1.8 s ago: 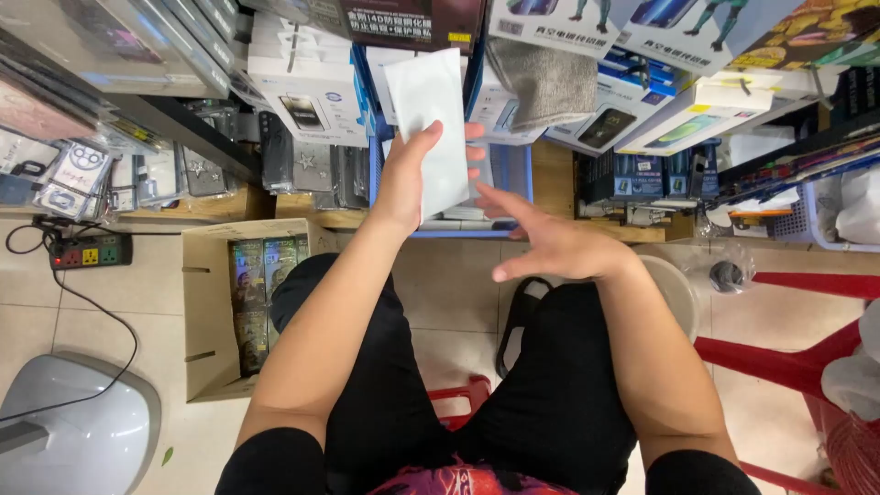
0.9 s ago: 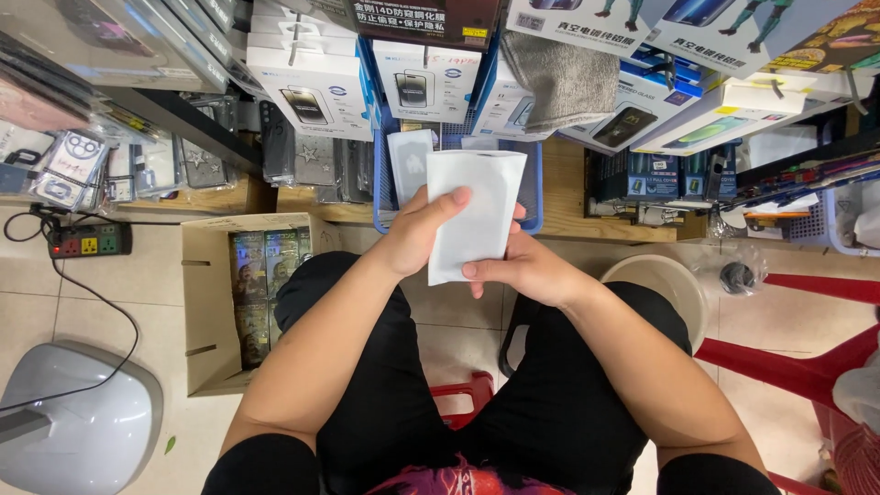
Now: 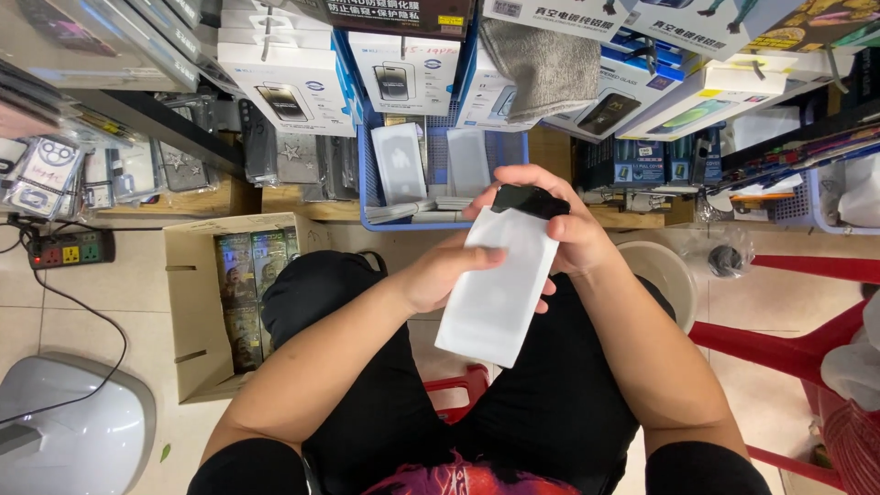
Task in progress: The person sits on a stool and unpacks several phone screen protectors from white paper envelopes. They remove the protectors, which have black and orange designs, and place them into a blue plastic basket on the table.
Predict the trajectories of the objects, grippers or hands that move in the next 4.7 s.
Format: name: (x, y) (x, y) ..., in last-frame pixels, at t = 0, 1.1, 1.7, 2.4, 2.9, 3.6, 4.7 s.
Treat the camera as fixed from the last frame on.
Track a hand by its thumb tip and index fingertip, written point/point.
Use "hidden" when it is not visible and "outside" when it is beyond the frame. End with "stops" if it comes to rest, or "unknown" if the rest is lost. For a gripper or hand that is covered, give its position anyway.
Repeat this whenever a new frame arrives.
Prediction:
white paper envelope: (498, 286) (511, 306) (489, 282) (465, 246) (456, 235) (407, 203) (414, 210)
black screen protector with gorilla print: (528, 203) (584, 180) (497, 247) (466, 241) (457, 233) (416, 200) (421, 206)
left hand: (516, 259)/(542, 252) (521, 284)/(563, 274) (472, 201)/(535, 228) (441, 184)/(499, 193) (430, 183)/(480, 188) (372, 150)/(446, 141) (379, 154)/(449, 150)
right hand: (556, 231)/(498, 171) (667, 114)/(605, 99) (537, 167)/(481, 172) (536, 191)/(504, 135) (485, 238)/(462, 169) (441, 343)/(401, 287) (428, 353)/(386, 290)

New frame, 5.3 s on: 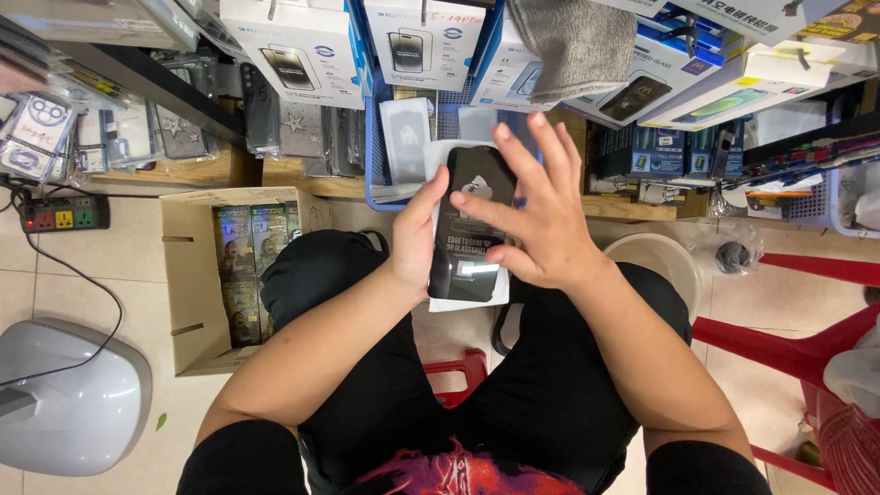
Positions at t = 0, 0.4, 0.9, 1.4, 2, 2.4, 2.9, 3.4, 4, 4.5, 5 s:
white paper envelope: (467, 226) (473, 236) (442, 206) (469, 234) (475, 235) (473, 223) (471, 219) (442, 193) (391, 151) (413, 178) (407, 183)
black screen protector with gorilla print: (472, 224) (484, 239) (450, 188) (486, 233) (487, 235) (480, 217) (480, 217) (451, 188) (392, 144) (418, 160) (403, 157)
left hand: (441, 159)/(496, 173) (467, 182)/(524, 196) (409, 142)/(479, 145) (464, 174)/(513, 178) (467, 185)/(526, 202) (443, 166)/(513, 174) (451, 156)/(506, 167) (411, 132)/(475, 131) (335, 108)/(398, 83) (356, 123)/(382, 74) (332, 122)/(372, 81)
right hand: (488, 268)/(448, 201) (532, 223)/(505, 146) (450, 325)/(401, 268) (499, 264)/(464, 190) (521, 228)/(509, 147) (528, 216)/(522, 130) (514, 230)/(513, 132) (507, 248)/(484, 161) (491, 292)/(450, 222) (476, 305)/(441, 239) (502, 280)/(473, 202)

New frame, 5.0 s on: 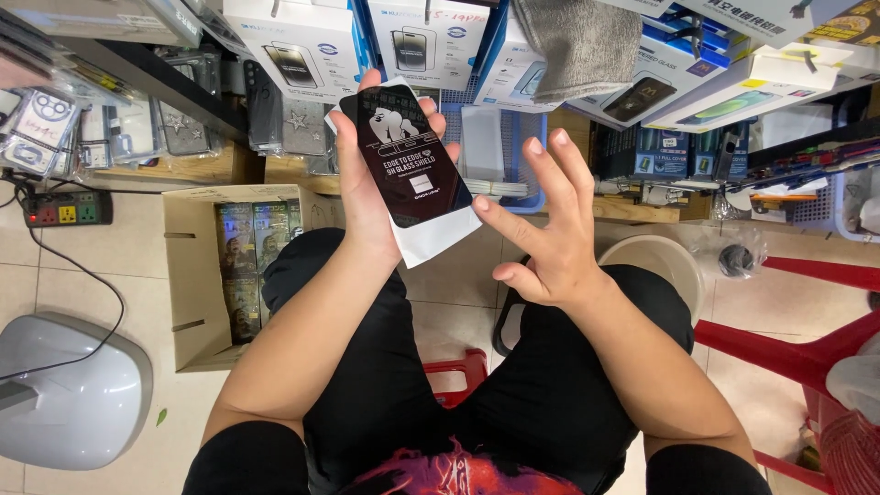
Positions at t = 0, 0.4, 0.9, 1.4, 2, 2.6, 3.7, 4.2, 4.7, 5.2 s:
white paper envelope: (410, 182) (415, 183) (426, 186) (473, 210) (476, 182) (462, 186) (470, 197) stops
black screen protector with gorilla print: (406, 155) (425, 160) (445, 174) (500, 187) (500, 200) (577, 185) stops
left hand: (335, 119)/(376, 79) (365, 123)/(392, 89) (405, 132)/(416, 92) (510, 222)/(506, 139) (535, 229)/(490, 116) (462, 154)/(488, 131) (464, 153)/(499, 162) (468, 154)/(500, 160) (469, 155)/(501, 155) (468, 157)/(498, 153)
right hand: (504, 280)/(476, 202) (489, 301)/(460, 226) (495, 319)/(452, 251) (539, 263)/(497, 193) (521, 204)/(525, 134) (644, 142)/(555, 155) (663, 148)/(533, 169) (656, 144)/(569, 180) (652, 150)/(571, 181) (648, 148)/(569, 178)

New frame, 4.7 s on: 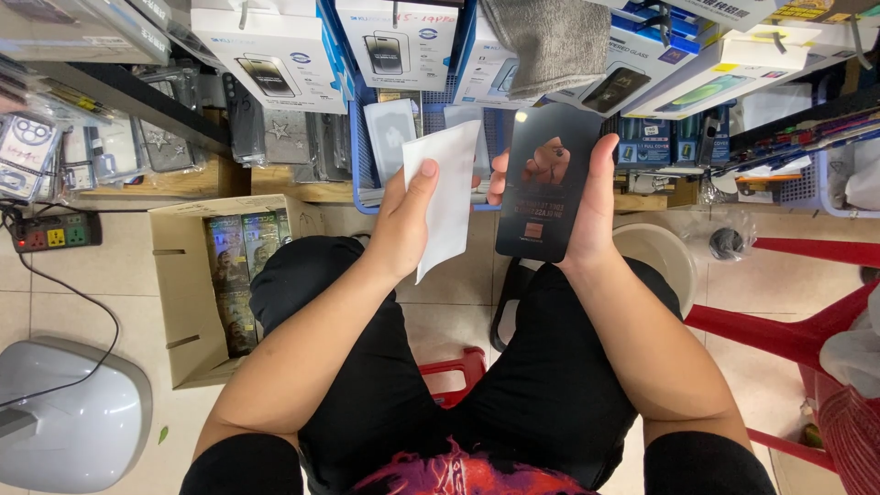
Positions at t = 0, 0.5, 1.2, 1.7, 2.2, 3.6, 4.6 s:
white paper envelope: (444, 195) (444, 196) (446, 196) (470, 179) (479, 194) (462, 228) (466, 185)
black screen protector with gorilla print: (547, 183) (545, 181) (541, 186) (595, 141) (546, 152) hidden hidden
left hand: (437, 154)/(472, 152) (437, 157)/(469, 151) (434, 159)/(470, 164) (458, 183)/(476, 159) (482, 191)/(497, 176) (480, 187)/(470, 184) (446, 163)/(437, 187)
right hand: (617, 139)/(542, 174) (611, 137)/(538, 172) (607, 126)/(511, 135) (681, 132)/(665, 73) (564, 150)/(588, 107) (483, 199)/(483, 181) (456, 235)/(448, 246)

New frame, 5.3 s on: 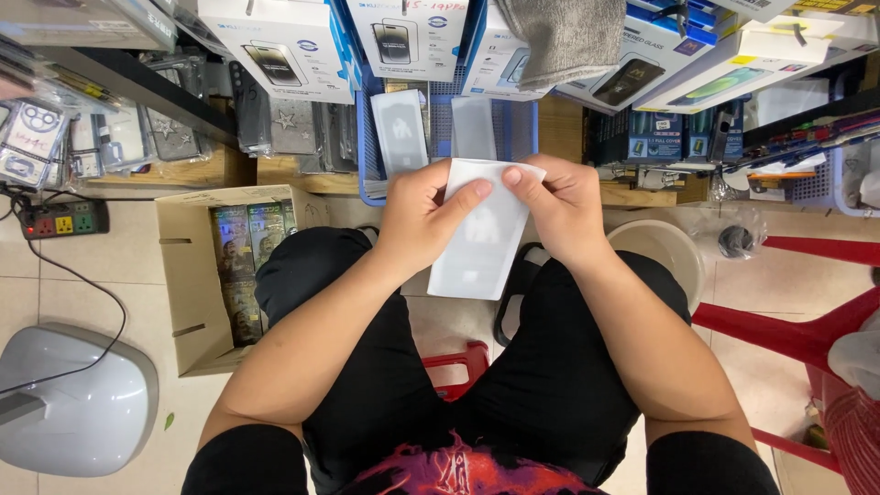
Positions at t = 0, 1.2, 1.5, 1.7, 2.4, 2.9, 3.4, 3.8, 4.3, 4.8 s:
white paper envelope: (481, 228) (438, 177) (456, 159) (472, 139) (491, 126) (431, 107) (420, 129) (393, 126) stops
left hand: (492, 173)/(467, 207) (348, 89)/(387, 84) (418, 123)/(418, 117) (444, 144)/(442, 144) (478, 172)/(477, 160) (441, 139)/(439, 140) (395, 120)/(406, 100) (341, 87)/(328, 139) (347, 91)/(342, 106) (370, 93)/(359, 101)
right hand: (508, 171)/(508, 199) (467, 217)/(453, 227) (478, 190)/(466, 210) (500, 180)/(489, 193) (507, 166)/(493, 188) (497, 160)/(489, 144) (451, 134)/(443, 130) (416, 136)/(416, 139) (412, 141)/(422, 126) (465, 150)/(497, 130)

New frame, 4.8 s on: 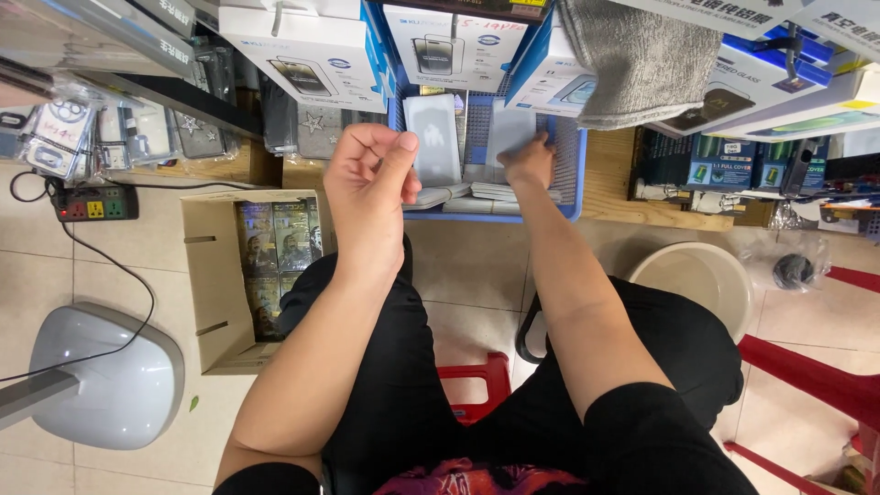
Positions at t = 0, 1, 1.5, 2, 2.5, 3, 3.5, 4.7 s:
white paper envelope: (510, 133) (470, 189) (498, 301) (529, 344) (537, 340) (523, 350) (524, 366) (568, 299)
left hand: (410, 136)/(397, 142) (408, 145)/(405, 150) (486, 239)/(554, 219) (515, 259)/(578, 252) (523, 284)/(573, 275) (503, 281)/(561, 272) (479, 269)/(576, 275) (534, 263)/(562, 213)
right hand: (503, 158)/(540, 137) (499, 175)/(499, 170) (525, 264)/(518, 260) (479, 323)/(472, 325) (487, 313)/(478, 312) (487, 316)/(483, 312) (478, 338)/(470, 337) (553, 278)/(594, 195)

